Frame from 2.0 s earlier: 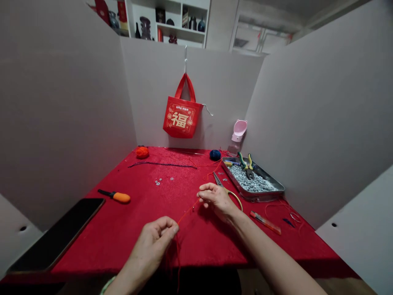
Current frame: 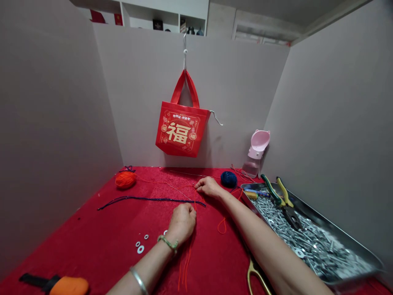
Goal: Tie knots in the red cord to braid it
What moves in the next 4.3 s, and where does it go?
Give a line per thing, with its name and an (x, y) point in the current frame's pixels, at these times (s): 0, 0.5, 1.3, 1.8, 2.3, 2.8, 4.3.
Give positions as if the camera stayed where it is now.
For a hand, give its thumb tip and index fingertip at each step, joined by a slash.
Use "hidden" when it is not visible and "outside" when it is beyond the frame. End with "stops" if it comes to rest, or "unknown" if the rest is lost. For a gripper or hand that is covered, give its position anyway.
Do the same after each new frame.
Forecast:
left hand: (193, 212)/(195, 218) (193, 207)/(194, 214) (194, 204)/(195, 210) (193, 204)/(195, 211) (194, 204)/(195, 211) (194, 205)/(195, 212) (192, 188)/(194, 191)
right hand: (199, 190)/(195, 189) (198, 186)/(195, 185) (195, 182)/(193, 181) (194, 183)/(194, 180) (193, 183)/(193, 183) (197, 184)/(197, 187) (193, 185)/(194, 187)

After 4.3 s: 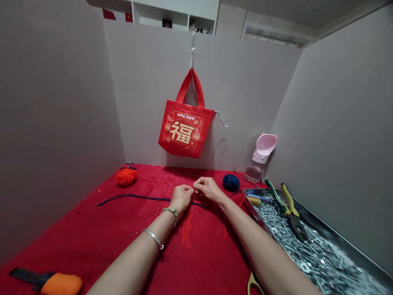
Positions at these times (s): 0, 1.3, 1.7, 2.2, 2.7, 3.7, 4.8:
red cord: (189, 209) (191, 198) (191, 199) (192, 198) (191, 200) (190, 221) (190, 210)
left hand: (193, 189)/(195, 193) (195, 184)/(194, 188) (195, 184)/(192, 187) (195, 184)/(192, 186) (191, 187)/(189, 190) (190, 210)/(186, 216) (190, 212)/(188, 215)
right hand: (195, 186)/(195, 189) (197, 184)/(197, 189) (197, 183)/(197, 189) (197, 184)/(197, 188) (199, 184)/(198, 188) (214, 263)/(205, 248) (185, 209)/(184, 219)

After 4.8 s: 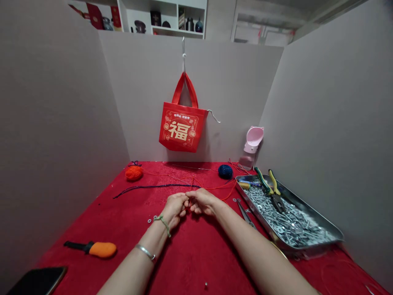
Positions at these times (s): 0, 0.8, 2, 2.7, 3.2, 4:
red cord: (190, 195) (192, 199) (194, 198) (190, 205) stops
left hand: (190, 196)/(189, 199) (191, 195)/(192, 194) (190, 201)/(196, 197) (156, 206)/(162, 207) unknown
right hand: (186, 195)/(186, 202) (207, 200)/(210, 198) (194, 192)/(198, 196) (194, 196)/(199, 198) (193, 194)/(197, 198) (191, 196)/(194, 201)

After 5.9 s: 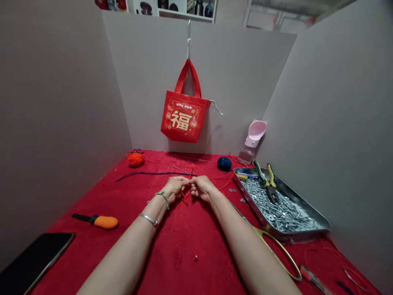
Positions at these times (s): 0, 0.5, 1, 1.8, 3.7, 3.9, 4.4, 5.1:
red cord: (187, 191) (188, 191) (191, 183) (188, 192) (192, 186) (188, 191) (185, 191) (189, 192)
left hand: (192, 180)/(190, 183) (190, 185)/(189, 187) (189, 190)/(194, 190) (167, 178)/(172, 174) unknown
right hand: (189, 183)/(190, 183) (192, 186)/(194, 185) (191, 182)/(195, 185) (192, 183)/(196, 187) (185, 220)/(184, 217) (180, 200)/(187, 204) (188, 181)/(190, 183) (192, 185)/(194, 185)

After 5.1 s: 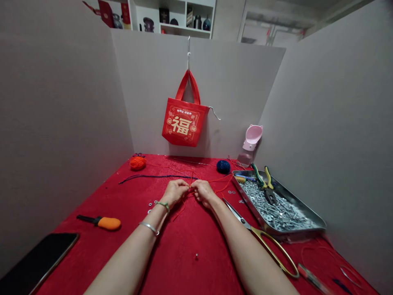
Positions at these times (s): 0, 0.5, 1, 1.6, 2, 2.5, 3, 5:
left hand: (189, 187)/(189, 188) (182, 192)/(185, 196) unknown
right hand: (193, 187)/(194, 186) (192, 185)/(196, 186) (194, 186)/(197, 187) (193, 186)/(197, 187) (195, 190)/(198, 193) (181, 217)/(181, 217) (191, 186)/(190, 186) (189, 175)/(187, 175)

